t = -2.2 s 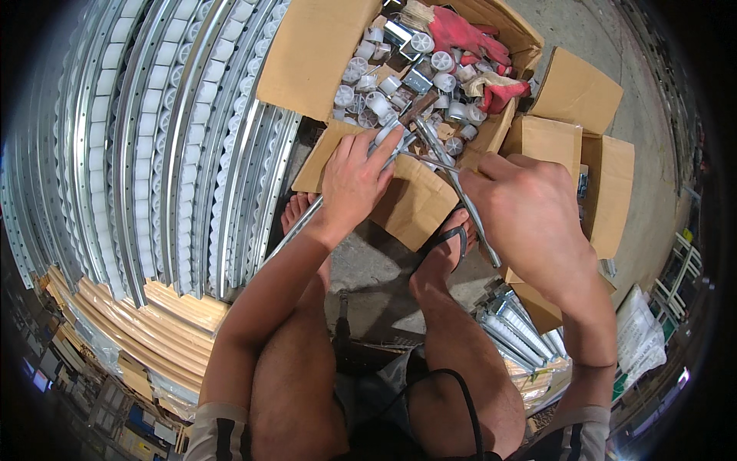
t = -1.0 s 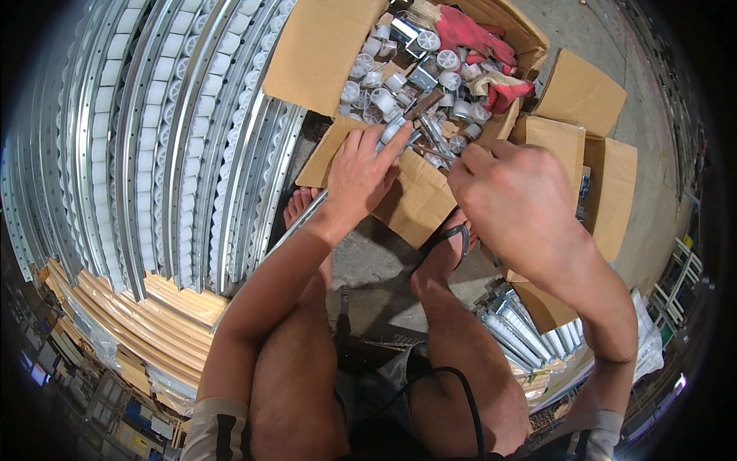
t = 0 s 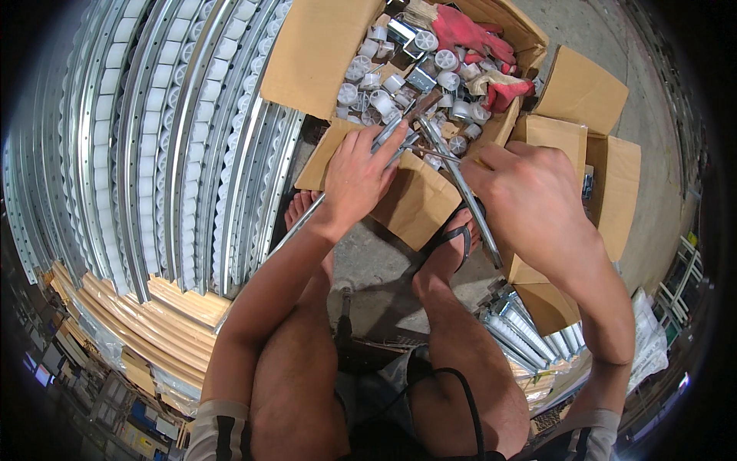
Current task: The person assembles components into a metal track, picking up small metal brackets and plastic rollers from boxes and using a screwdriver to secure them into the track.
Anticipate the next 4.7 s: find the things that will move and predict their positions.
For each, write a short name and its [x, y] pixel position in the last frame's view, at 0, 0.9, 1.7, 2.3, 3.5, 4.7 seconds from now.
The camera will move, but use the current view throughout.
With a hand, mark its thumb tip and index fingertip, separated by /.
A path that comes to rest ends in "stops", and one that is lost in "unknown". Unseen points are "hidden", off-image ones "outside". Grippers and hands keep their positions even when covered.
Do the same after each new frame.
metal roller track: [305, 217] [298, 226] [297, 229] [297, 228] [291, 231] [283, 246]
yellow-handled screwdriver: [449, 158] hidden [427, 155] [504, 104] [495, 177] [470, 179]
metal bracket: [420, 81] [420, 81] [420, 81] [420, 81] [420, 81] [441, 74]
left hand: [393, 162]/[402, 125] [390, 167]/[399, 135] [391, 169]/[406, 135] [396, 167]/[387, 120] [377, 181]/[358, 162] [365, 192]/[348, 170]
right hand: [493, 195]/[488, 178] [445, 145]/[451, 142] [459, 192]/[461, 181] [529, 121]/[519, 100] [494, 191]/[503, 172] [443, 86]/[442, 62]

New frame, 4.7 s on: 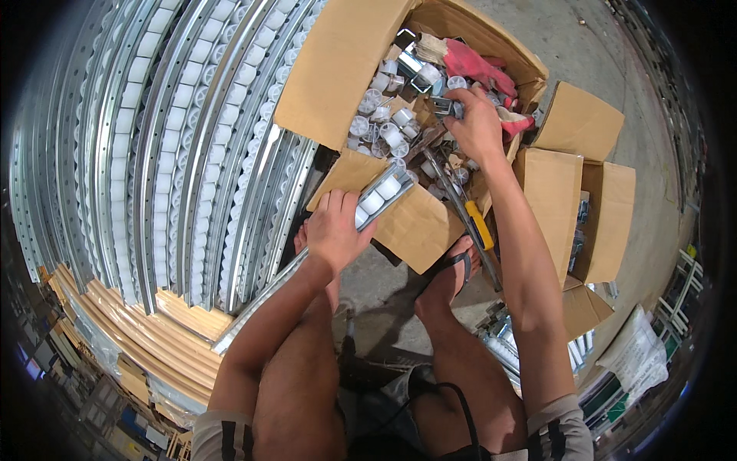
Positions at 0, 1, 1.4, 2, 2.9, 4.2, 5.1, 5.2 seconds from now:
metal roller track: [293, 267] [298, 262] [387, 186] [361, 226] [374, 195] [371, 196] [334, 228] [329, 232]
metal bracket: [447, 107] [463, 144] [427, 164] [418, 166] [419, 155] [428, 160] [428, 177] [468, 172]
left hand: [373, 219]/[358, 198] [392, 222]/[370, 175] [408, 192]/[401, 177] [386, 176]/[388, 185] [382, 200]/[364, 182] [378, 214]/[377, 182] [366, 215]/[370, 194] [368, 213]/[369, 191]
right hand: [449, 119]/[448, 96] [493, 122]/[480, 126] [455, 147]/[449, 156] [447, 149]/[434, 146] [434, 152]/[432, 145] [439, 153]/[441, 155] [447, 208]/[437, 180] [488, 193]/[470, 169]

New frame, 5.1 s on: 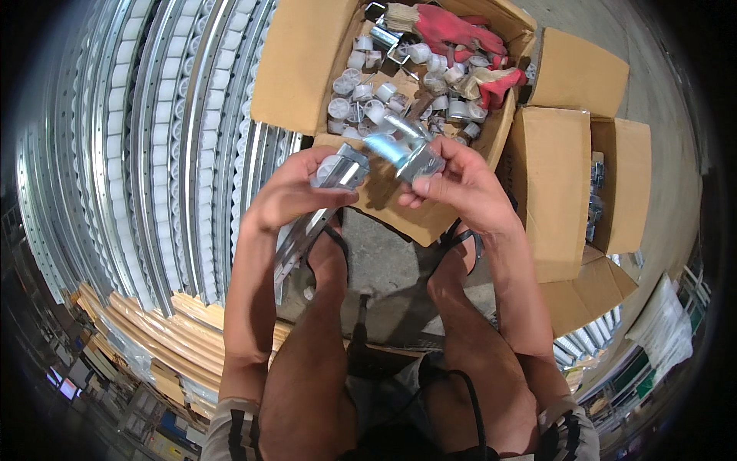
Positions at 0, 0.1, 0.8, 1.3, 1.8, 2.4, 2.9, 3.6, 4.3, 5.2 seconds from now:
metal roller track: [321, 217] [316, 221] [311, 224] [303, 231] [307, 224] [316, 240] [372, 198] [372, 195] [372, 195] [304, 250]
metal bracket: [405, 151] [447, 140] [402, 179] [396, 178] [452, 166] [442, 149] [407, 157] [411, 158] [405, 164] [402, 164]
left hand: [352, 199]/[356, 177] [353, 198]/[354, 174] [354, 197]/[361, 165] [360, 196]/[367, 165] [349, 202]/[363, 173] [360, 205]/[358, 171] [387, 209]/[362, 187] [393, 207]/[361, 187] [405, 198]/[370, 165] [410, 191]/[378, 156]
right hand: [431, 183]/[420, 153] [474, 161]/[453, 136] [424, 188]/[418, 196] [418, 188]/[414, 190] [491, 191]/[459, 188] [432, 131]/[443, 139] [383, 127]/[407, 148] [389, 118]/[402, 139] [388, 120]/[406, 141] [386, 114]/[391, 134]

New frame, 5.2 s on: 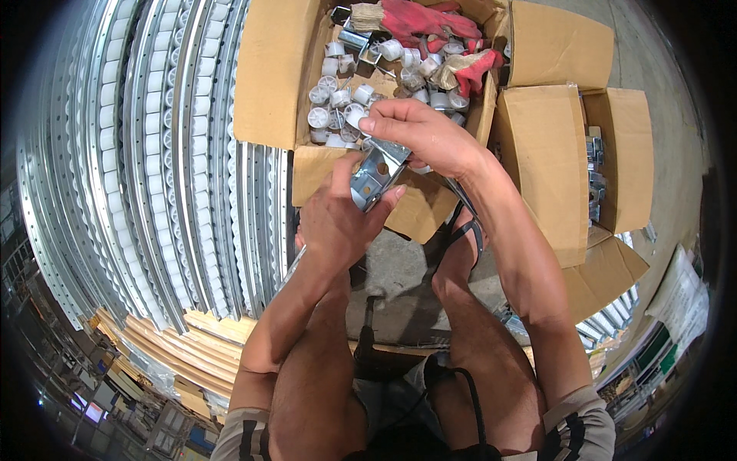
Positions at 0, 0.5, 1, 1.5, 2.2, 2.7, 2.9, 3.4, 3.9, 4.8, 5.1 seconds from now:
metal roller track: [297, 260] [290, 260] [281, 245] [279, 250] [279, 248] [283, 250] [284, 249] [287, 249] [287, 245] [310, 235] [279, 241]
metal-handled hammer: [463, 198] [463, 198] [419, 148] [442, 113] [457, 89] [448, 105] [442, 108] [421, 153] [425, 149] [444, 155] [472, 181]
metal bracket: [380, 167] [373, 157] [355, 138] [357, 130] [354, 131] [361, 136] [360, 139] [359, 149] [357, 146] [366, 146] [347, 159]
left hand: [396, 192]/[360, 161] [382, 183]/[354, 158] [368, 166]/[336, 143] [365, 161]/[330, 140] [357, 163]/[325, 138] [365, 170]/[327, 142] [372, 173]/[325, 135] [377, 175]/[327, 137] [370, 166]/[331, 147] [252, 304]/[269, 291] [213, 331]/[222, 317]
right hand: [357, 120]/[367, 138] [425, 133]/[439, 128] [440, 159]/[445, 156] [450, 120]/[454, 109] [459, 106]/[453, 96] [457, 120]/[454, 110] [449, 132]/[446, 117] [439, 149]/[435, 130] [439, 152]/[435, 137] [452, 192]/[458, 166] [610, 123]/[603, 119]

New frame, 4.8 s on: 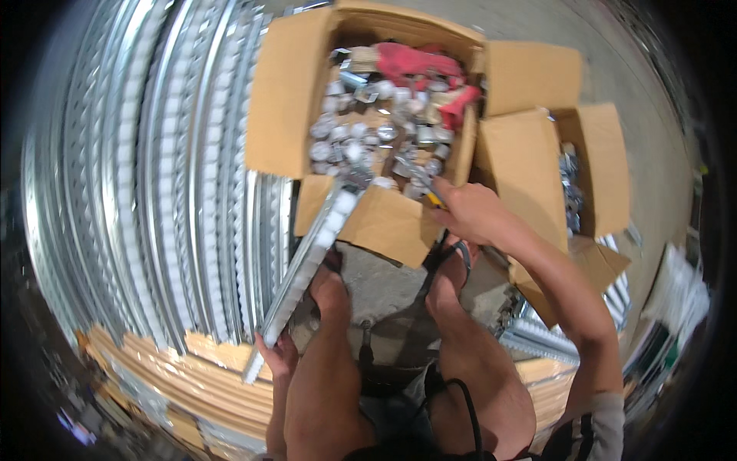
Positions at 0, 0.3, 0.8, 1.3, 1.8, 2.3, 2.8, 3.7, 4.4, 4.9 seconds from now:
metal roller track: [305, 265] [276, 271] [208, 336] [45, 300] [265, 261] [315, 256] [316, 262] [304, 260] [341, 214] [289, 297]
metal-handled hammer: [426, 181] [446, 197] stops
metal bracket: [355, 179] [337, 192] [318, 271] hidden hidden hidden hidden hidden hidden hidden
metal bracket: hidden hidden hidden hidden [574, 153] [425, 156] [378, 155] [368, 166] [370, 150] [388, 134]
left hand: [251, 332]/[267, 320] [213, 359]/[222, 345] [88, 422]/[87, 394] [155, 367]/[126, 345] [280, 336]/[258, 324] [294, 321]/[276, 316] [302, 318]/[280, 305] [369, 197]/[344, 178] [361, 219]/[330, 189] [350, 239]/[326, 221]
right hand: [436, 214]/[440, 190] [575, 131]/[570, 130] [557, 149]/[558, 152] [578, 160]/[582, 162] [589, 163]/[587, 165] [448, 166]/[432, 138] [408, 149]/[387, 135] [391, 157]/[361, 142] [397, 139]/[370, 125] [414, 136]/[395, 115]

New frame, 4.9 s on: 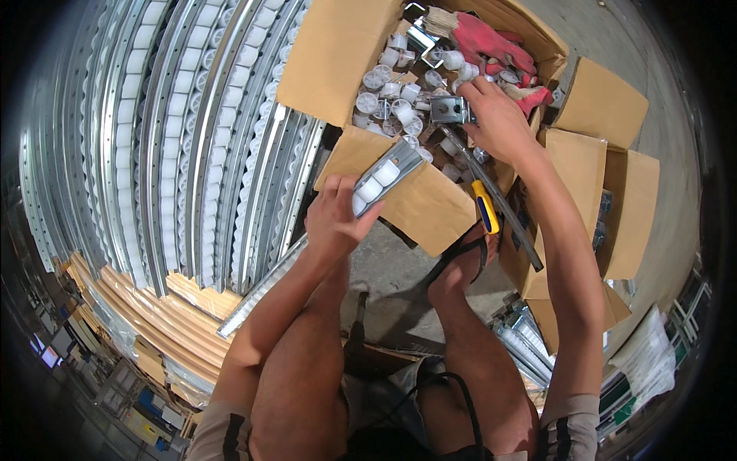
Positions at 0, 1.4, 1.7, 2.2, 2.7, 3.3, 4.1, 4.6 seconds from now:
metal bracket: [450, 109] [458, 110] [458, 110] [457, 109] [465, 80] [486, 122] [466, 136] [466, 136]
white plastic roller: [454, 60] [454, 60] [454, 60] [454, 60] [454, 60] [454, 60] [454, 60] [479, 68]
right hand: [476, 122]/[464, 93] [481, 126]/[474, 98] [480, 126]/[474, 98] [478, 126]/[474, 98] [479, 101]/[489, 77] [498, 144]/[510, 128] [469, 97]/[455, 86] [487, 67]/[470, 58]

